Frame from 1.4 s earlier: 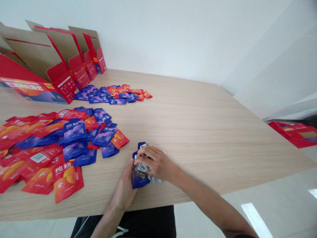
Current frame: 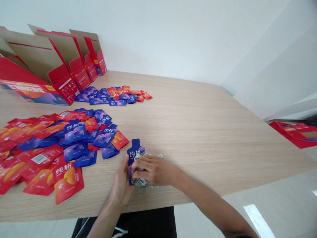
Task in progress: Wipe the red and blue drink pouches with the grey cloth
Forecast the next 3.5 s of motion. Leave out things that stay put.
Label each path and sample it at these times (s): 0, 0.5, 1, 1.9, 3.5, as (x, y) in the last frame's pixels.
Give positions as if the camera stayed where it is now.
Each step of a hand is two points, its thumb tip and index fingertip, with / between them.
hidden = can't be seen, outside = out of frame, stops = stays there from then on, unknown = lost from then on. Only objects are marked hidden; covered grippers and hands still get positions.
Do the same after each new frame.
grey striped cloth: (142, 174) (148, 165) (152, 158) stops
blue drink pouch: (136, 163) (140, 167) (143, 169) (138, 172) (59, 126)
left hand: (131, 158)/(135, 158) (134, 158)/(141, 155) (138, 158)/(145, 152) (139, 162)/(141, 157) (117, 110)/(116, 105)
right hand: (135, 175)/(134, 178) (142, 162)/(139, 160) (145, 153)/(143, 151) (144, 153)/(142, 151) (145, 152)/(142, 149)

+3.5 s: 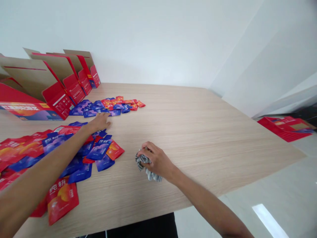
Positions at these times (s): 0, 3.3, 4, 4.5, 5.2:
grey striped cloth: (147, 166) (144, 170) (142, 175) (140, 177) (148, 165)
blue drink pouch: (114, 113) (133, 177) (132, 173) (135, 175) (138, 178)
left hand: (112, 121)/(111, 116) (134, 177)/(139, 166) (131, 172)/(135, 169) unknown
right hand: (140, 161)/(137, 157) (134, 169)/(135, 165) (133, 175)/(132, 170) (132, 179)/(132, 174) (140, 159)/(139, 156)

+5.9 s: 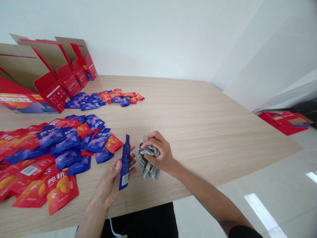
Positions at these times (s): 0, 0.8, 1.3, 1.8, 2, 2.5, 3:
grey striped cloth: (148, 159) (146, 161) (138, 177) (140, 166) (140, 176) (142, 164) (140, 171)
blue drink pouch: (125, 165) (132, 168) (130, 160) (137, 172) (133, 169) (137, 173) (136, 172)
left hand: (122, 159)/(131, 150) (122, 157)/(128, 148) (123, 156)/(132, 149) (129, 160)/(135, 151) stops
right hand: (143, 152)/(141, 150) (138, 160)/(137, 155) (134, 179)/(129, 179) (134, 168)/(131, 165) (135, 180)/(131, 181) (134, 161)/(132, 159) (134, 172)/(130, 171)

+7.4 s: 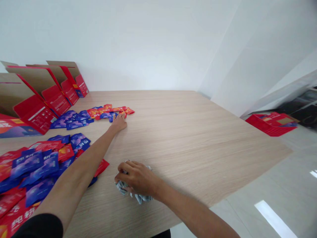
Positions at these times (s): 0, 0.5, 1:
grey striped cloth: (130, 188) (132, 186) (133, 177)
red drink pouch: (123, 115) (126, 124) (124, 134)
left hand: (129, 122)/(127, 117) (132, 130)/(130, 128) (129, 137)/(125, 133)
right hand: (119, 187)/(117, 181) (121, 184)/(118, 180) (125, 173)/(122, 171)

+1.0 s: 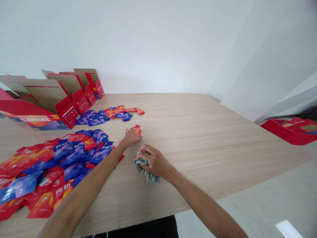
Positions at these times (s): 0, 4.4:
red drink pouch: (136, 131) (129, 172)
left hand: (140, 134)/(136, 131) (132, 177)/(132, 162)

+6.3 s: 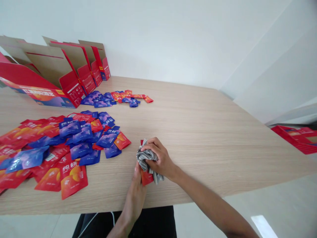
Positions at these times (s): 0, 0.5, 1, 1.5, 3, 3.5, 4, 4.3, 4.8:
grey striped cloth: (148, 161) (145, 165) (145, 165) (150, 158) (151, 156) (151, 155) (151, 155) stops
red drink pouch: (145, 167) (140, 163) (136, 160) (142, 163) (49, 123) (51, 126) (53, 129) stops
left hand: (136, 166)/(143, 156) (133, 165)/(138, 155) (134, 164)/(133, 153) (140, 166)/(137, 152) (60, 126)/(34, 122) unknown
right hand: (144, 158)/(140, 152) (141, 163)/(138, 157) (139, 165)/(137, 160) (145, 155)/(142, 149) (148, 151)/(145, 146) stops

